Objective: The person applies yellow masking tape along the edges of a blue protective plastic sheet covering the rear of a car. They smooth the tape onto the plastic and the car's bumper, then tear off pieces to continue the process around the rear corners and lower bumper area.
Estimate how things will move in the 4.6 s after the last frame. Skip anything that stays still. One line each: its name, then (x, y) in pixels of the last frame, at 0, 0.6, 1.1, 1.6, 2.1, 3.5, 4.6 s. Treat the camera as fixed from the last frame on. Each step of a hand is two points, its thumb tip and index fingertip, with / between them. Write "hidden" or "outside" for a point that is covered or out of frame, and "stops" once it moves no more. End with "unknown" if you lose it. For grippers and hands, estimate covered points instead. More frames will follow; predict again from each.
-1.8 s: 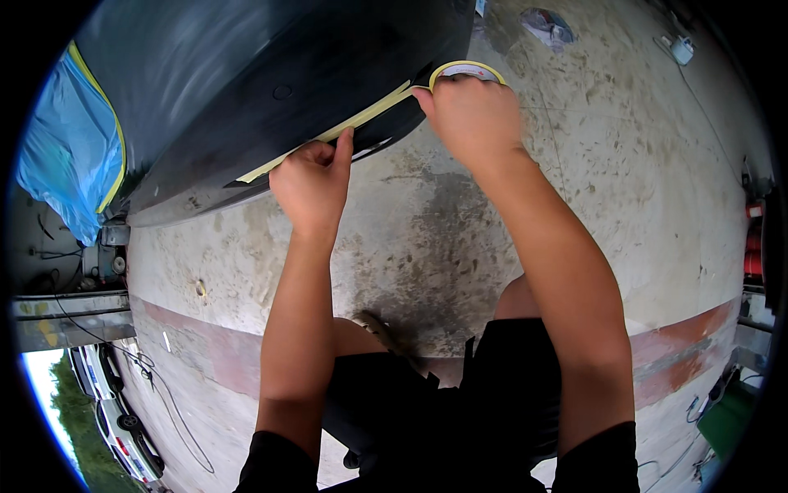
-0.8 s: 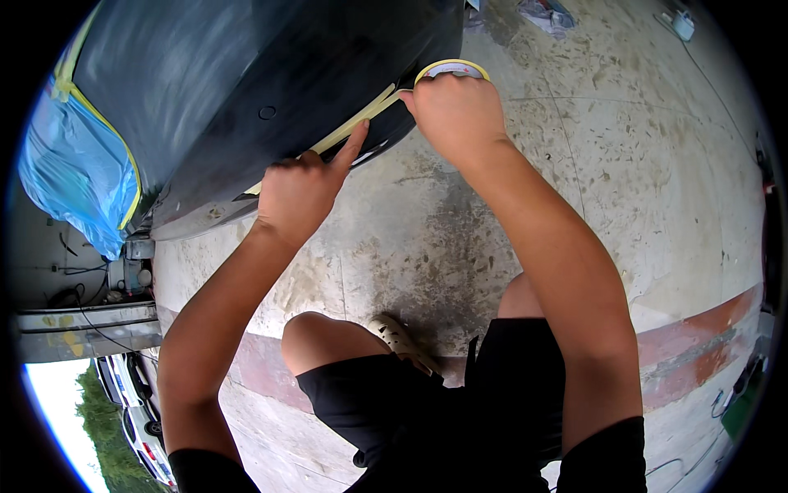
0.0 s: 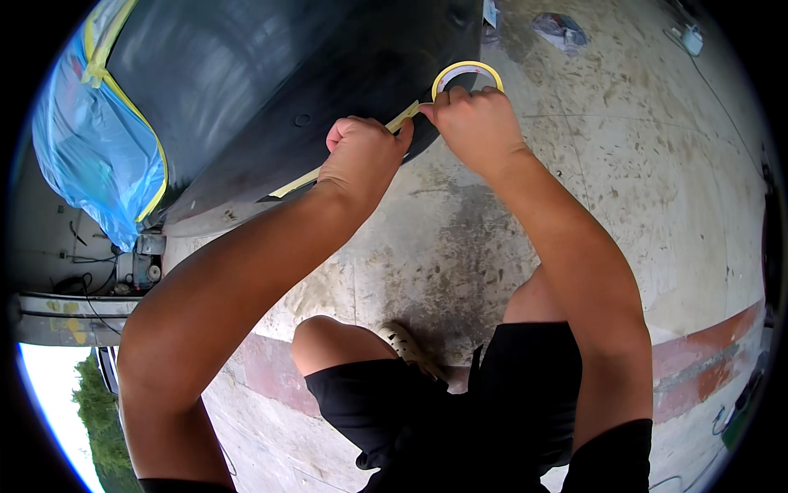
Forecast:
roll of yellow masking tape: (467, 81) (478, 99) (524, 84) (476, 182) hidden hidden (388, 190)
long strip of yellow masking tape: (396, 123) (332, 164) (337, 162) (385, 134) stops
left hand: (345, 162)/(404, 118) (358, 170)/(404, 116) (361, 177)/(409, 116) (380, 180)/(397, 124) (355, 171)/(396, 120) (374, 165)/(403, 116) (374, 170)/(392, 117)
right hand: (451, 117)/(451, 110) (447, 123)/(445, 117) (471, 96)/(471, 91) (449, 117)/(453, 113) (424, 106)/(425, 104) (425, 107)/(436, 103) (394, 160)/(404, 110)

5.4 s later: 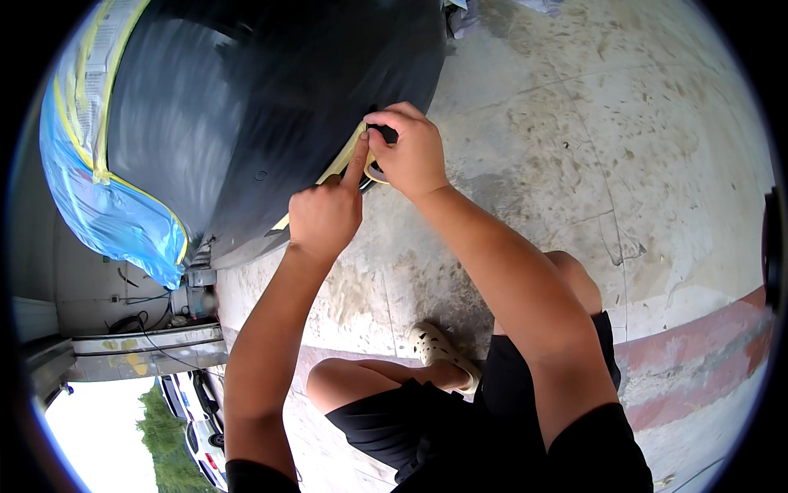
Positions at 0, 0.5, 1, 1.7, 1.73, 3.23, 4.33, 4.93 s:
roll of yellow masking tape: (378, 170) (384, 161) (390, 164) (391, 158) (392, 158) (422, 155) (417, 174) (438, 188)
left hand: (343, 188)/(362, 137) (338, 186)/(361, 132) (352, 190)/(359, 133) (347, 188)/(359, 132) (346, 188)/(358, 133) (359, 186)/(358, 130) (393, 190)/(398, 191) (396, 195)/(401, 189)
right hand: (372, 131)/(370, 122) (370, 121)/(371, 120) (368, 121)/(375, 123) (369, 121)/(379, 122) (372, 121)/(381, 122) (426, 121)/(405, 123) (427, 188)/(409, 167) (438, 195)/(438, 192)

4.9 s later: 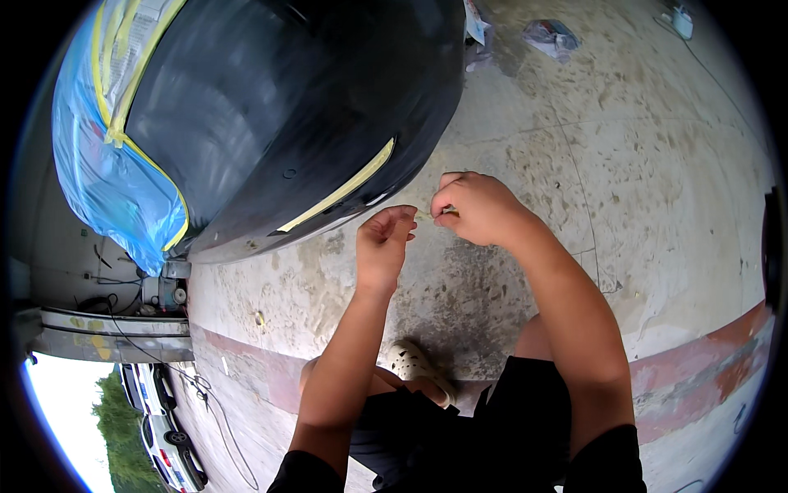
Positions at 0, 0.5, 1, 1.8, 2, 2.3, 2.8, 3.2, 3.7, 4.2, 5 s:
roll of yellow masking tape: (448, 212) hidden hidden (470, 246) (448, 264) (428, 259) (418, 241) (394, 202) (378, 195) (376, 188) (375, 189)
small piece of yellow masking tape: hidden hidden hidden (411, 197) (408, 201) (407, 196) (402, 189) (397, 149) (392, 147) (393, 145) (397, 141)
left hand: (408, 214)/(412, 208) (432, 229)/(435, 223) (429, 227)/(430, 223) (395, 198)/(402, 193) (393, 198)/(399, 196) (389, 188)/(399, 187) (382, 186)/(391, 178) (362, 195)/(366, 187) (356, 181)/(359, 174) (337, 176)/(350, 162) (361, 167)/(388, 143)
right hand: (448, 219)/(448, 215) (460, 224)/(454, 229) (454, 222)/(452, 223) (446, 219)/(435, 200) (427, 233)/(415, 206) (406, 216)/(403, 204) (406, 196)/(404, 198) (395, 155)/(392, 161) (392, 149)/(387, 153) (388, 146)/(387, 156) (383, 143)/(385, 158)

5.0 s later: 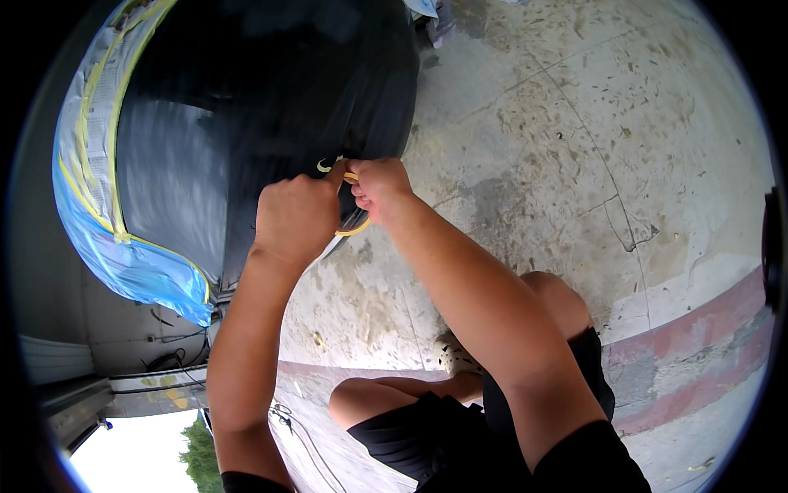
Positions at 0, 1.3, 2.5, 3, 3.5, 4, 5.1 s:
roll of yellow masking tape: (352, 206) (350, 204) (362, 213) (379, 218) (395, 213) (411, 236) (391, 254)
left hand: (322, 194)/(342, 162) (299, 239)/(308, 224) (326, 239)/(328, 241) (345, 215)/(349, 216) (355, 228)/(358, 224) (377, 257)/(378, 255) (320, 273)/(320, 272)
right hand: (347, 160)/(352, 174) (342, 155)/(352, 176) (347, 155)/(354, 184) (361, 199)/(365, 201) (386, 204)/(384, 204) (407, 242)/(421, 229) (386, 260)/(400, 260)

